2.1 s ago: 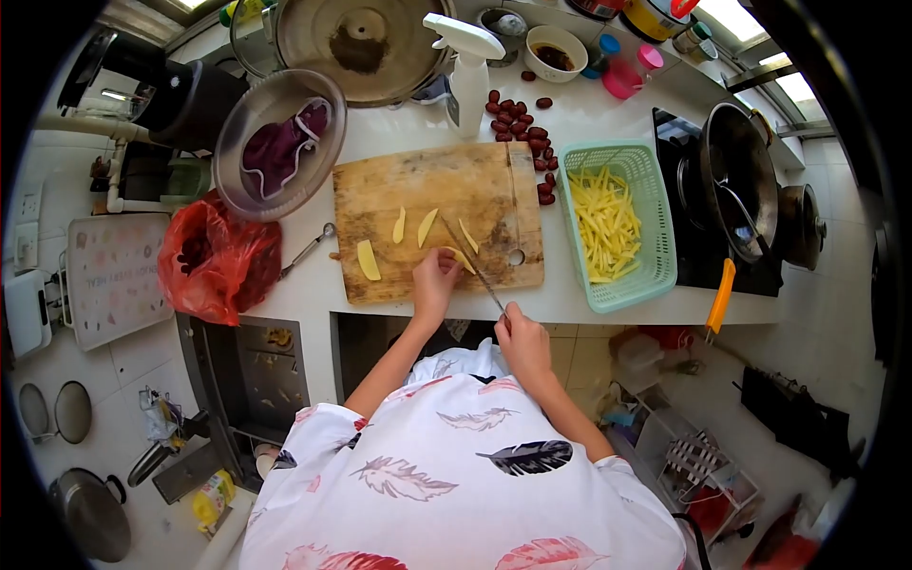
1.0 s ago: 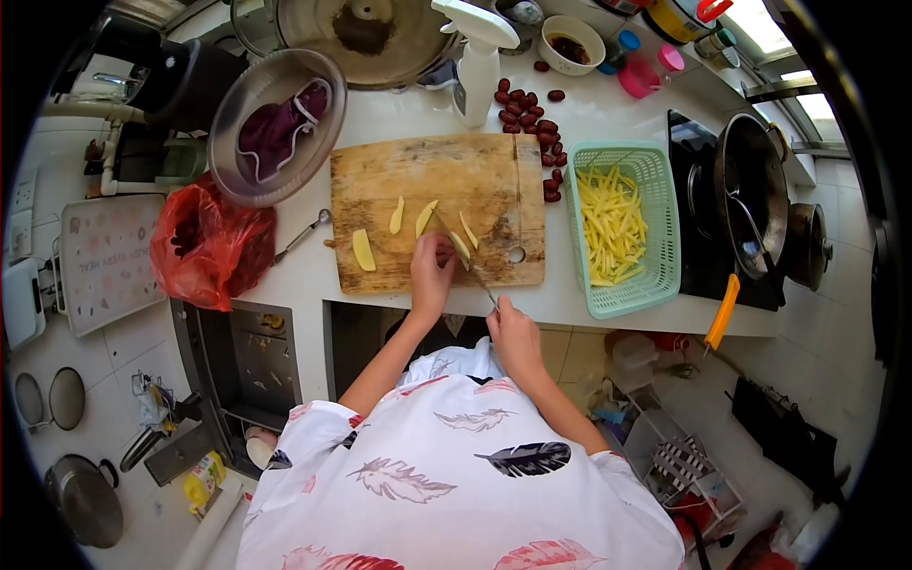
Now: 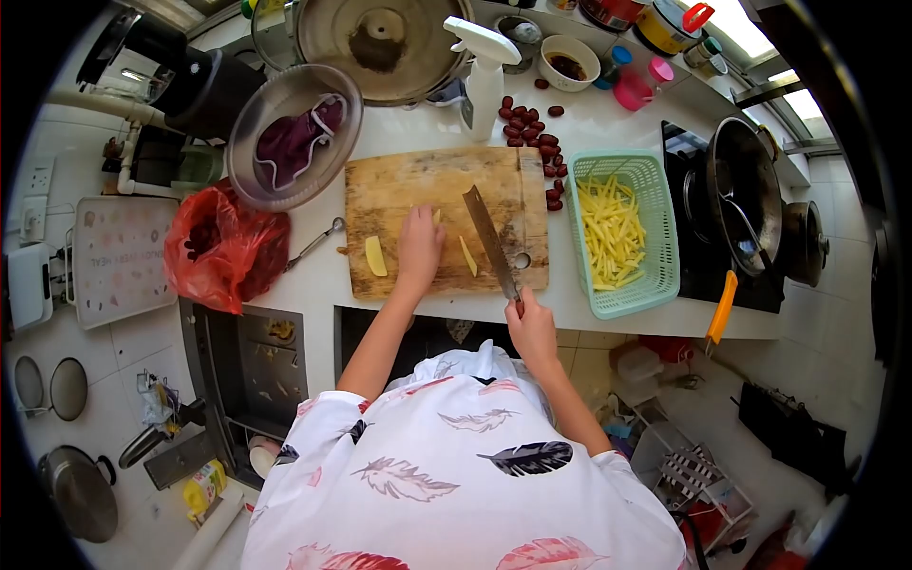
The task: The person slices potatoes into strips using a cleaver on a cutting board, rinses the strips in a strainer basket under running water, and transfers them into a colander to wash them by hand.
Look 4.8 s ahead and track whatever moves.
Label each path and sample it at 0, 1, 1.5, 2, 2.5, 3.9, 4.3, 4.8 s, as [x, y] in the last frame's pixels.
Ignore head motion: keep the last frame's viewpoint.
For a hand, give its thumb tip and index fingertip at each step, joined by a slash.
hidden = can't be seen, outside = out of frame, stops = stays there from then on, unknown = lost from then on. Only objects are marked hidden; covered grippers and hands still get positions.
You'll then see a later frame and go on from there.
cleaver with wooden handle: [493, 249] [452, 270] [449, 266] [471, 242] [464, 247] [437, 275] [436, 276] [458, 250]
narrow potato slice: [435, 218] [442, 259] stops
narrow potato slice: [407, 223] [407, 223] [407, 223] [407, 223] [409, 227] [432, 266] stops
left hand: [438, 224]/[431, 207] [433, 261]/[425, 252] [435, 260]/[426, 253] [407, 226]/[394, 216] [409, 237]/[405, 232] [429, 270]/[426, 268] stops
right hand: [512, 304]/[521, 305] [478, 318]/[486, 317] [473, 316]/[481, 313] [493, 297]/[500, 298] [486, 302]/[495, 302] [461, 325]/[469, 324] [459, 326]/[467, 325] [478, 301]/[486, 301]

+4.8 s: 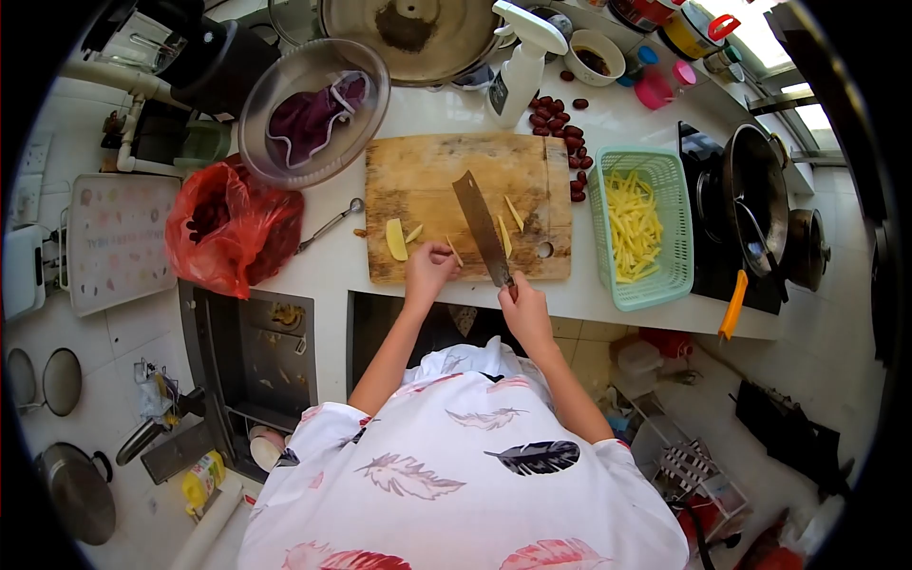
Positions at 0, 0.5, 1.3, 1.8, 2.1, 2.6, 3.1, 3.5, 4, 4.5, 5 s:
cleaver with wooden handle: [486, 237] [535, 239] [546, 233] [553, 237] [524, 239] [667, 247] [686, 251] [646, 213] [501, 206] [496, 234] [481, 240]
wide potato slice: [396, 239] [396, 239] [396, 239] [396, 239] [396, 239] [396, 239] [396, 239] [396, 239] [405, 228] [471, 232] [470, 235]
narrow potato slice: [504, 237] [504, 237] [504, 237] [504, 237] [503, 235] [662, 232] hidden hidden hidden hidden hidden
narrow potato slice: [468, 242] [468, 242] [489, 238] [479, 240] [493, 230] [644, 221] hidden hidden hidden hidden hidden
narrow potato slice: [455, 254] [458, 251] [482, 244] hidden hidden hidden hidden hidden hidden hidden hidden
thin potato strip: [513, 212] [513, 212] [513, 212] [513, 212] [495, 218] [652, 209] hidden hidden hidden hidden hidden
left hand: [455, 255]/[449, 252] [456, 249]/[450, 254] [480, 208]/[496, 213] [465, 228]/[471, 225] [480, 227]/[485, 223] [633, 204]/[638, 201] [608, 252]/[628, 253] [492, 223]/[496, 200] [408, 241]/[399, 239] [469, 244]/[460, 246] [468, 238]/[455, 241]
right hand: [504, 289]/[512, 289] [539, 287]/[543, 293] [553, 280]/[555, 287] [557, 271]/[559, 286] [527, 277]/[531, 290] [646, 289]/[638, 302] [669, 285]/[662, 287] [641, 268]/[639, 284] [533, 262]/[546, 270] [523, 283]/[530, 283] [507, 288]/[513, 289]

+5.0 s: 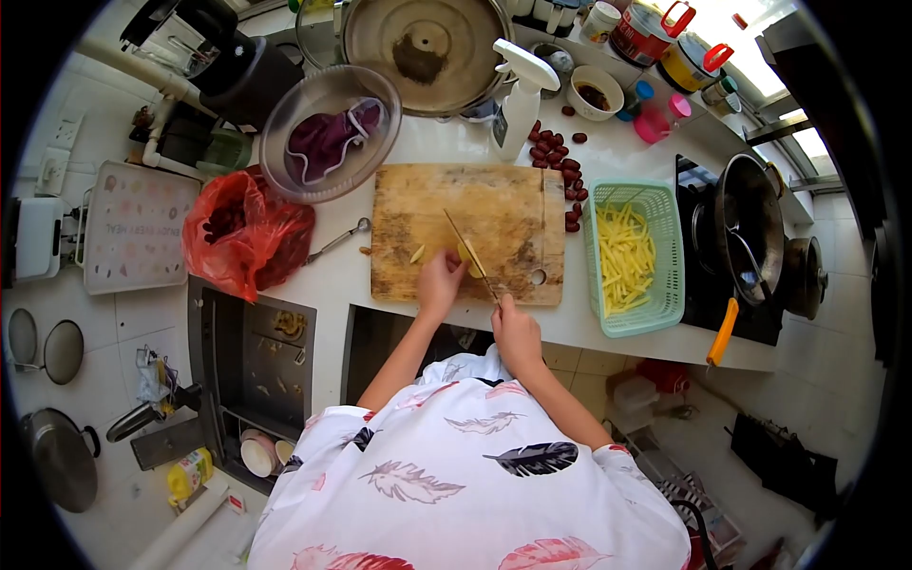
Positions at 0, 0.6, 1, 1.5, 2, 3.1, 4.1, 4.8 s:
cleaver with wooden handle: [476, 264] [475, 258] [479, 262] [474, 261] [472, 263] [486, 257] [489, 255] [527, 264]
left hand: [465, 262]/[453, 264] [464, 261]/[453, 262] [463, 260]/[453, 263] [461, 259]/[455, 262] [460, 260]/[455, 262] [461, 259]/[457, 261] [461, 258]/[456, 259] [441, 269]/[439, 257]
right hand: [498, 310]/[504, 311] [494, 309]/[501, 308] [499, 310]/[505, 308] [496, 312]/[501, 313] [495, 315]/[500, 315] [503, 308]/[509, 309] [509, 302]/[515, 303] [549, 320]/[559, 322]

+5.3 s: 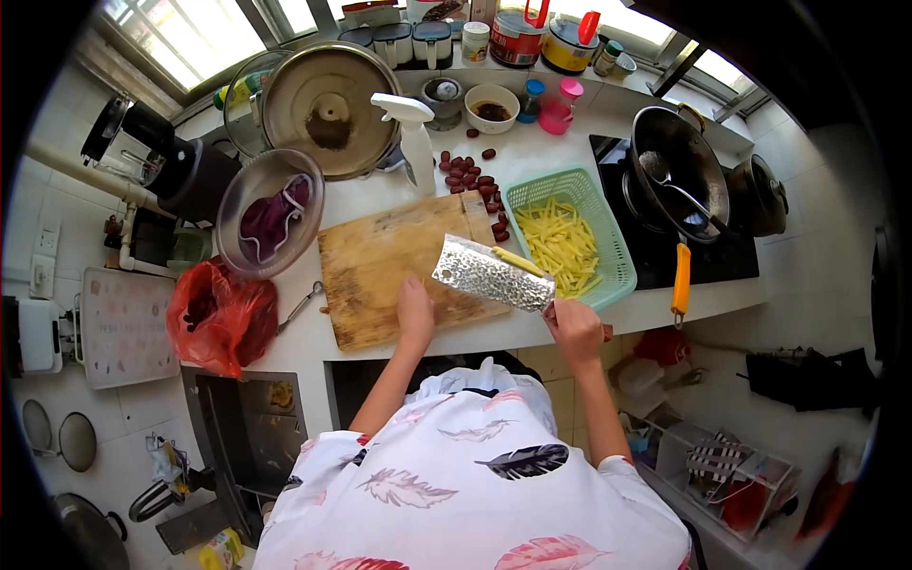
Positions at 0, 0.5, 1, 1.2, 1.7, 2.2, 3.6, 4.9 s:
cleaver with wooden handle: [502, 278] [558, 291] [559, 292] [563, 276] [466, 259] [462, 251] stops
green plastic strainer basket: [569, 239] [569, 239] [569, 239] [569, 239] [569, 239] [569, 239] [257, 470] [238, 448]
pile of potato strips: [559, 245] [559, 245] [559, 245] [559, 245] [559, 245] [559, 245] [270, 465] [251, 442]
left hand: [429, 298]/[420, 285] [506, 239]/[501, 227] [562, 242]/[569, 224] [460, 247]/[458, 233] [416, 296]/[408, 298] [465, 276]/[457, 276] [209, 484]/[191, 488] [193, 461]/[194, 453]
right hand: [551, 311]/[559, 310] [602, 319]/[606, 322] [604, 317]/[609, 319] [601, 316]/[610, 319] [485, 284]/[492, 295] [594, 297]/[606, 305] [267, 461]/[269, 452] [242, 430]/[248, 426]

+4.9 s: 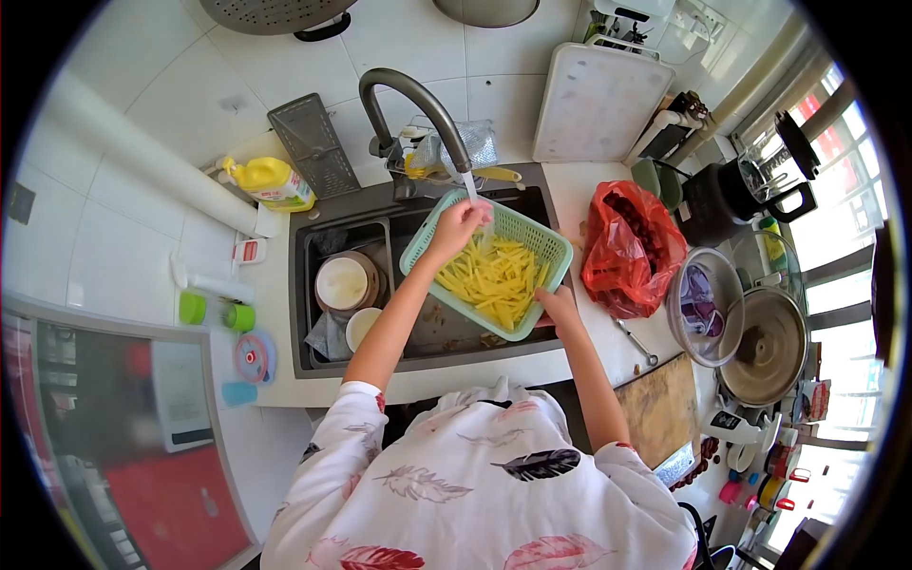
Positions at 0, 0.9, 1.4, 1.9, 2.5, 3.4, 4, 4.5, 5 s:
green plastic strainer basket: [487, 265] [487, 263] [493, 261] [485, 260] [493, 261] [471, 264] [489, 260] [474, 262] [465, 267]
pile of potato strips: [492, 279] [496, 273] [500, 268] [491, 265] [483, 271] [467, 273] [499, 270] [454, 268] [471, 270]
left hand: [483, 209]/[490, 210] [482, 208]/[490, 211] [518, 296]/[526, 251] [507, 269]/[513, 237] [434, 250]/[444, 241] [408, 266]/[406, 252] [440, 285]/[439, 279] [418, 261]/[406, 254] [401, 274]/[393, 269]
right hand: [536, 293]/[532, 293] [536, 290]/[533, 285] [541, 285]/[539, 281] [534, 282]/[532, 280] [531, 294]/[528, 293] [533, 275]/[531, 270] [544, 251]/[546, 232] [528, 277]/[511, 272] [522, 278]/[515, 268]

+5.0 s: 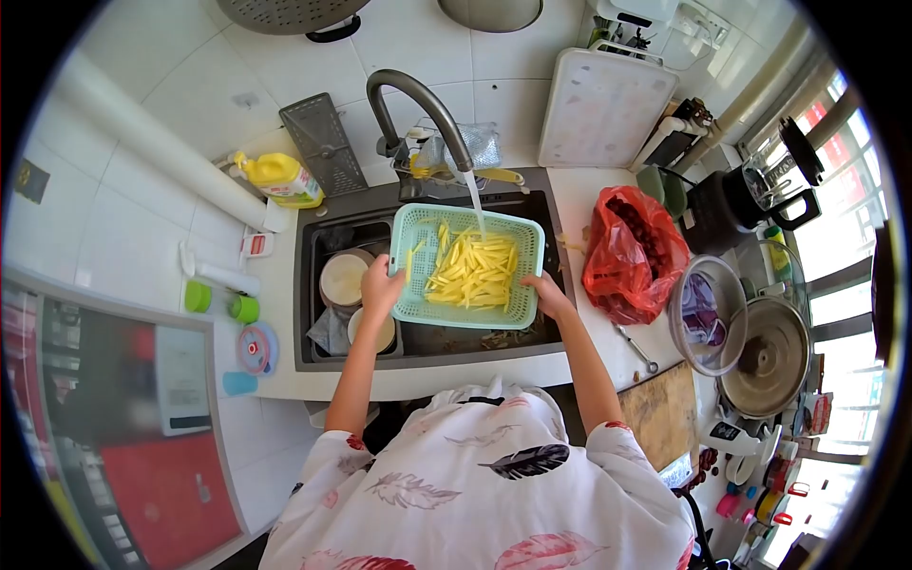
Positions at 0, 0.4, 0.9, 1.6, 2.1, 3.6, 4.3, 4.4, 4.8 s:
green plastic strainer basket: [466, 266] [487, 274] [490, 280] [496, 281] [495, 268] [470, 276] [486, 272] [483, 275] [492, 273]
pile of potato strips: [472, 269] [498, 274] [488, 288] [503, 288] [500, 275] [471, 275] [484, 284] [483, 285] [491, 279]
left hand: [403, 271]/[396, 267] [413, 271]/[413, 253] [378, 281]/[382, 269] [403, 305]/[407, 299] [413, 287]/[420, 279] [505, 254]/[483, 237] [475, 285]/[480, 262] [476, 271]/[475, 250] [491, 237]/[490, 228]
right hand: [523, 280]/[516, 270] [537, 281]/[548, 271] [534, 297]/[542, 294] [550, 289]/[558, 281] [548, 289]/[560, 282] [532, 292]/[543, 291] [551, 287]/[562, 282] [546, 286]/[559, 280] [554, 286]/[567, 279]

